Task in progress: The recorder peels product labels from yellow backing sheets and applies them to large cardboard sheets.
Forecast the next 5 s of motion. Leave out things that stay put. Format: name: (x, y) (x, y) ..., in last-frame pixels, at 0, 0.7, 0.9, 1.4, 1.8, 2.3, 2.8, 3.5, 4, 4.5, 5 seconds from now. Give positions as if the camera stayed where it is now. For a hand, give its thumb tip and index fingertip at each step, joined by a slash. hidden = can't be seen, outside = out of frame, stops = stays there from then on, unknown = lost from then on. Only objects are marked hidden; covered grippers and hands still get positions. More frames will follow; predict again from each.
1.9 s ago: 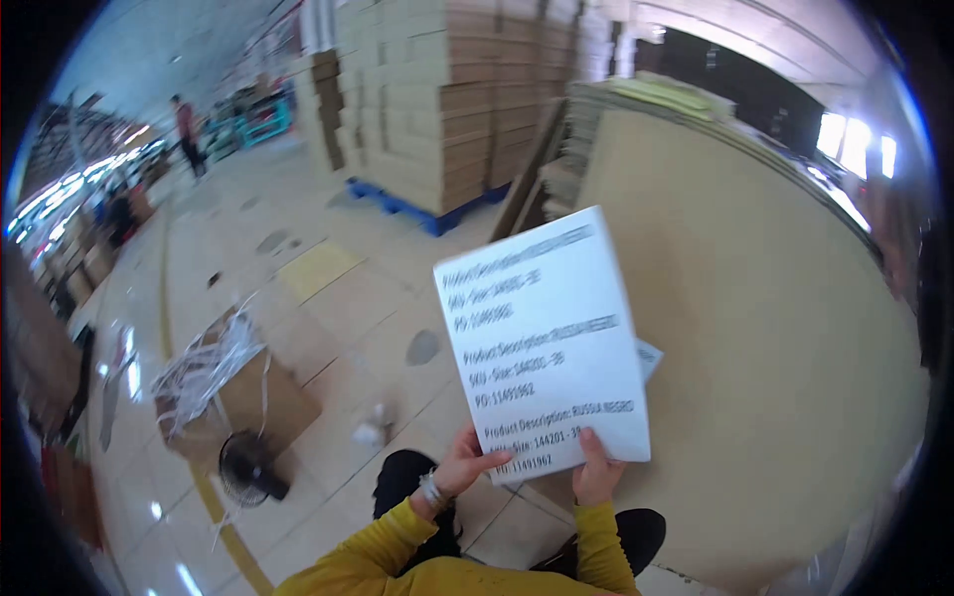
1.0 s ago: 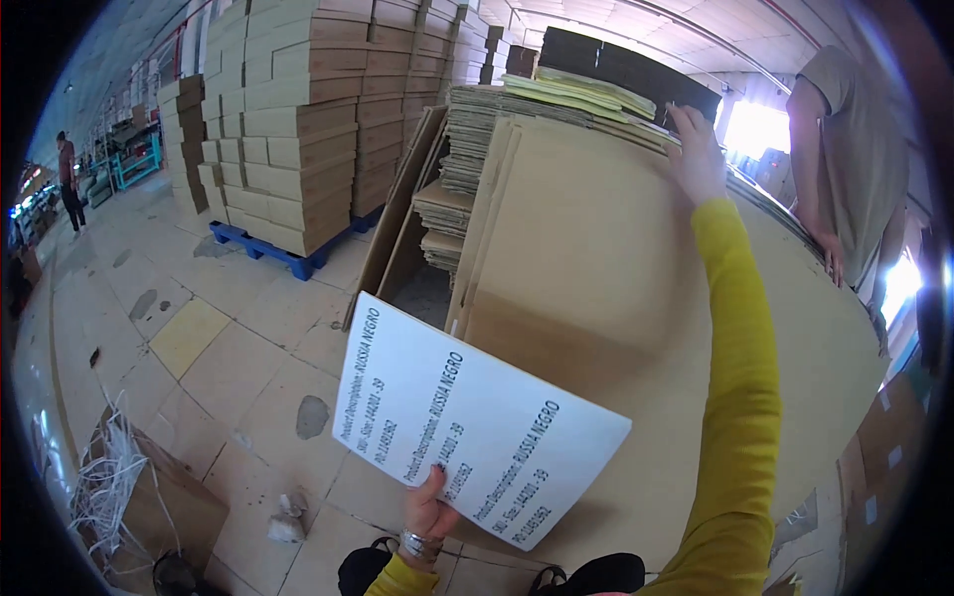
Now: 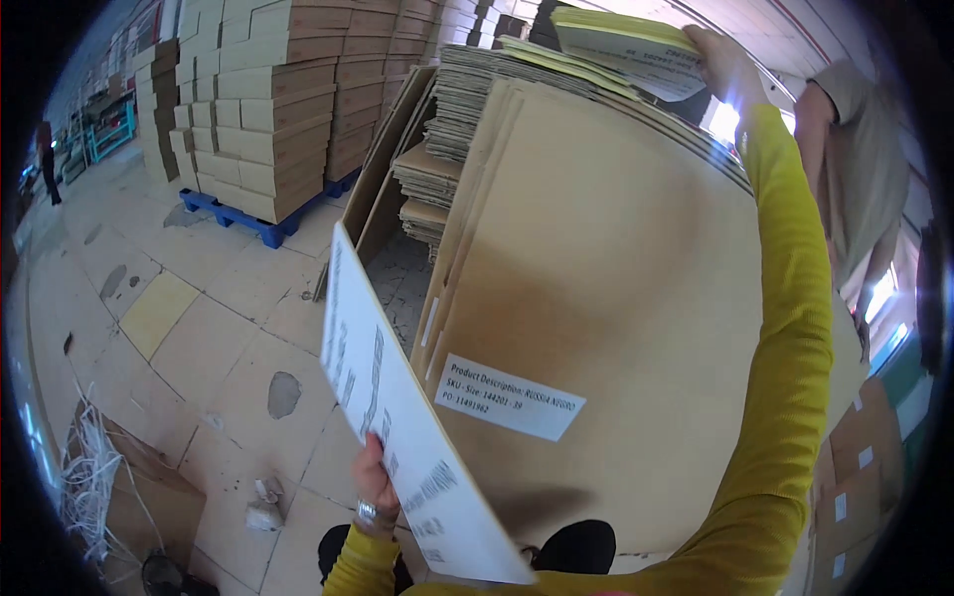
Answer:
white product description label sheets: (395, 425) (493, 171) (601, 242) (445, 488) (390, 522) (206, 488) (333, 518) (613, 546) (601, 554) outside (504, 588)
thick stack of label sheets: (629, 48) (701, 244) (702, 341) (554, 497) outside outside outside outside outside stops
left hand: (370, 426)/(394, 413) (515, 201)/(545, 194) (538, 236)/(554, 224) (378, 497)/(403, 469) (311, 542)/(330, 511) (161, 523)/(170, 493) (257, 523)/(274, 487) outside/(481, 571) (495, 577)/(502, 572) (541, 584)/(532, 565) outside/(544, 583)
right hand: (710, 60)/(691, 33) (723, 339)/(715, 320) (702, 377)/(710, 354) (604, 547)/(577, 506) (583, 589)/(585, 560) outside outside (685, 567)/(693, 552) (681, 571)/(684, 563) (671, 534)/(670, 528) (590, 559)/(582, 549)

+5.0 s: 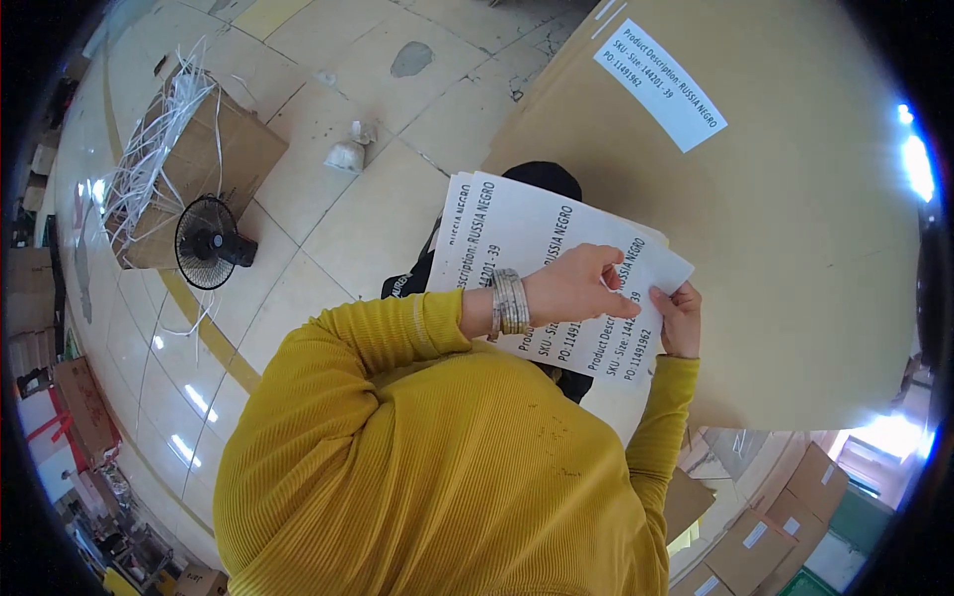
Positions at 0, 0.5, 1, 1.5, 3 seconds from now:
white product description label sheets: (563, 276) (551, 278) (611, 245) hidden hidden
thick stack of label sheets: (455, 223) (551, 281) (625, 218) (541, 261) (510, 208)
left hand: (627, 313)/(619, 268) (480, 231)/(455, 198) (513, 199)/(501, 149) (445, 197)/(447, 174) (458, 190)/(464, 173)
right hand: (655, 291)/(654, 273) (645, 294)/(654, 286) (693, 314)/(718, 304) (664, 321)/(663, 302) (550, 209)/(553, 190)

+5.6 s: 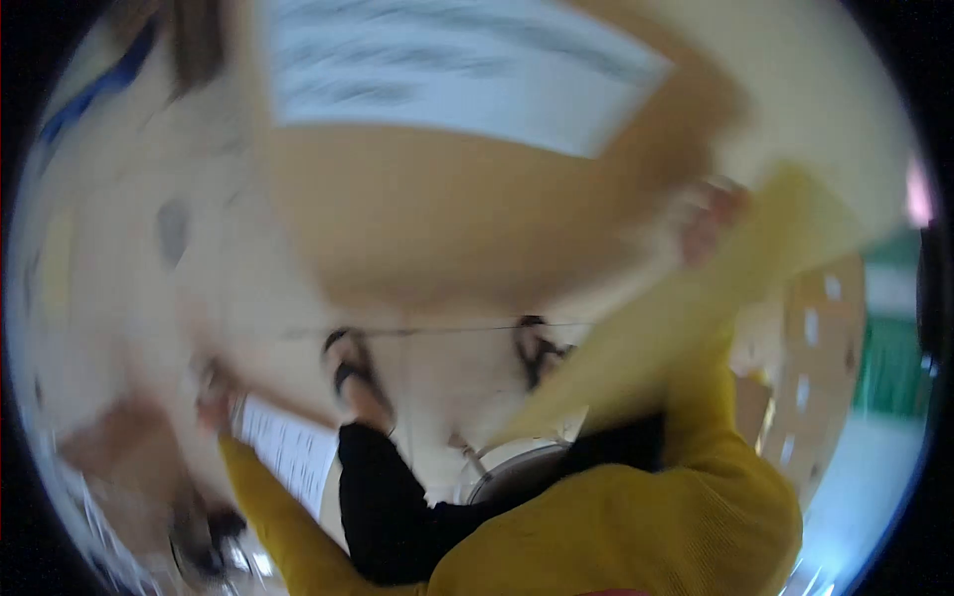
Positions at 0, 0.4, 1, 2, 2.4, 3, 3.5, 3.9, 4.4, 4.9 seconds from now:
thin stack of form labels: (686, 305) (723, 315) (641, 392) (749, 476) (724, 441) (682, 424) (703, 450) (717, 422) stops
white cloth-wrapped pad: (212, 380) (263, 505) (523, 593) (741, 441) (765, 373) hidden hidden hidden hidden hidden
white printed form label: hidden (723, 315) (641, 392) (749, 476) (725, 442) (684, 425) (713, 453) (685, 456) (674, 471) (700, 476)
left hand: (197, 410)/(183, 410) (283, 507)/(239, 490) outside/(456, 565) (707, 492)/(738, 454) (701, 436)/(734, 415) (641, 459)/(636, 449) (673, 457)/(673, 464) (656, 452)/(644, 461) (663, 443)/(659, 439) (705, 445)/(697, 433)
right hand: (725, 230)/(713, 190) (769, 303)/(786, 266) (701, 376)/(695, 350) (762, 468)/(793, 407) (765, 388)/(776, 364) (669, 361)/(672, 353) (749, 392)/(764, 380) (679, 438)/(701, 427) (684, 420)/(697, 415) (723, 415)/(725, 417)

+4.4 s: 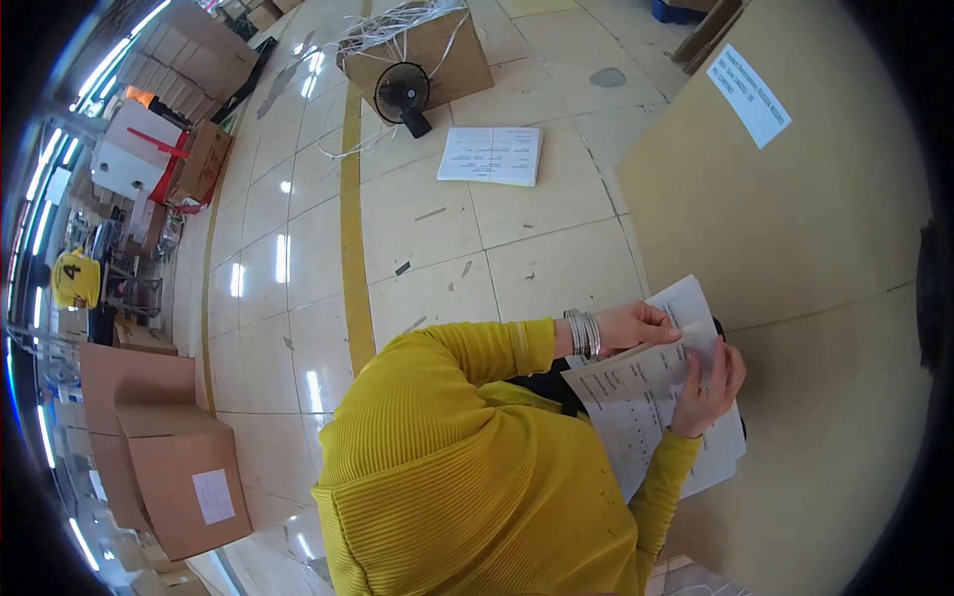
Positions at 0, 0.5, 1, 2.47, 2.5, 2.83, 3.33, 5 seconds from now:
thin stack of form labels: (693, 402) (693, 402) (693, 402) hidden hidden hidden hidden (672, 416)
small black fan: (404, 95) (404, 95) (404, 95) (407, 89) (407, 90) (410, 90) (401, 90) (431, 114)
white printed form label: (634, 402) (647, 418) (688, 416) hidden hidden hidden hidden hidden
left hand: (678, 336)/(672, 349) (704, 352)/(712, 331) (806, 347)/(811, 332) (401, 98)/(368, 109) (398, 98)/(367, 110) (399, 87)/(364, 111) (388, 100)/(358, 117) (660, 328)/(680, 310)
right hand: (700, 356)/(718, 344) (733, 360)/(735, 354) (809, 367)/(814, 358) (691, 417)/(684, 429) (690, 423)/(684, 436) (696, 467)/(687, 484) (708, 482)/(701, 503) (756, 507)/(766, 497)

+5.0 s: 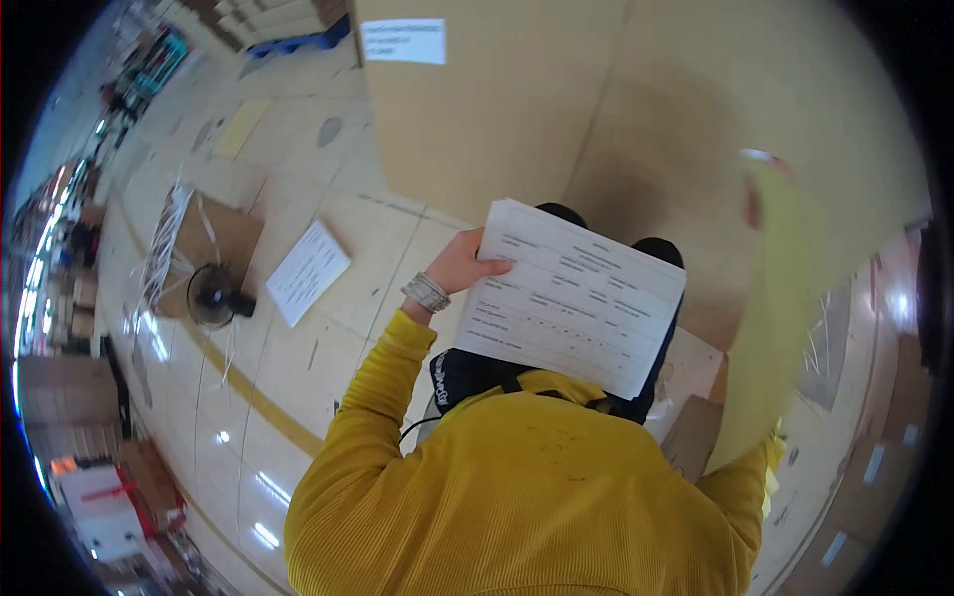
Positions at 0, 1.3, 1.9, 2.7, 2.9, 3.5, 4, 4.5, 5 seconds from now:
thin stack of form labels: (574, 298) (577, 317) stops
white printed form label: hidden (603, 269) (597, 275) (625, 258) (631, 270) (676, 184) (702, 202) (716, 187) (713, 193)
yellow backing sheet: (768, 313) hidden hidden (669, 182) (669, 192) (707, 262) (705, 275) (717, 251) (718, 255)
left hand: (491, 270)/(492, 244) (670, 182)/(667, 180) (664, 187)/(661, 182) (640, 165)/(642, 150) (649, 157)/(649, 144) (642, 111)/(637, 101) (660, 123)/(650, 89) (670, 118)/(658, 99) (670, 124)/(657, 102)
right hand: (723, 246)/(719, 232) (692, 186)/(677, 184) (683, 193)/(671, 198) (688, 201)/(688, 194) (687, 202)/(690, 181) (760, 268)/(750, 257) (761, 225)/(759, 226) (772, 207)/(775, 217) (771, 210)/(775, 216)

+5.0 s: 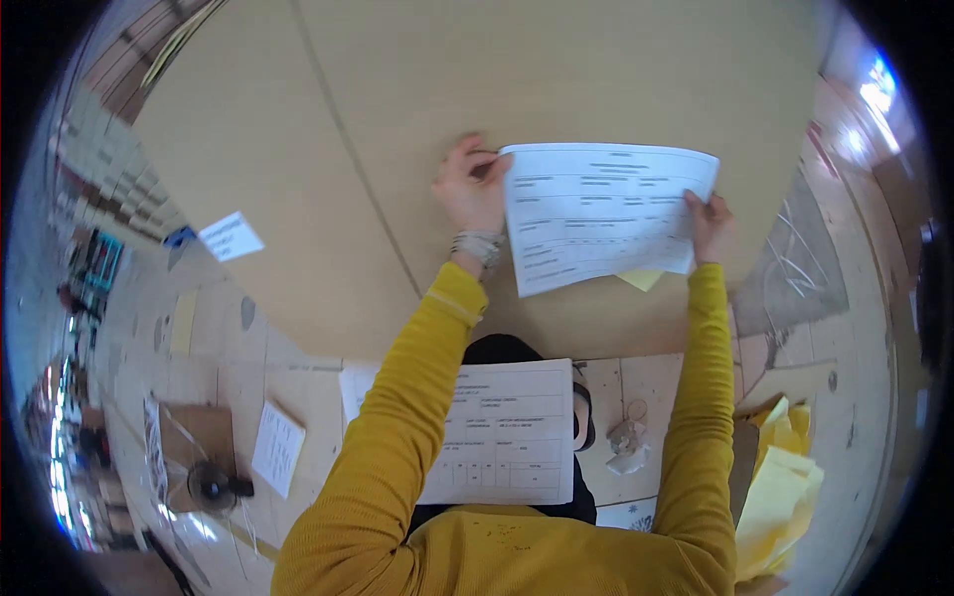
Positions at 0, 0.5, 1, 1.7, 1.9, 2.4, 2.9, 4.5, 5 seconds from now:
white cloth-wrapped pad: (628, 438) (628, 438) (628, 438) (628, 438) (628, 438) (628, 438) (628, 438) (671, 198) (687, 186)
white printed form label: (604, 213) (593, 208) (596, 205) (595, 199) (601, 199) (602, 193) (588, 197) stops
yellow backing sheet: (641, 279) (639, 276) (644, 276) (644, 273) (661, 276) (799, 450) (768, 491) hidden hidden
left hand: (510, 161)/(485, 143) (505, 160)/(485, 153) (500, 166)/(481, 143) (564, 246)/(582, 203) (590, 248)/(611, 208) (620, 249)/(650, 220) (555, 250)/(592, 227) (530, 247)/(511, 183) (510, 242)/(471, 173)
right hand: (686, 193)/(695, 197) (682, 196)/(691, 199) (682, 196)/(692, 200) (682, 197)/(690, 200) (706, 211)/(711, 212) (806, 523)/(815, 518) (709, 504)/(739, 466) (630, 191)/(693, 170) (650, 190)/(697, 171)

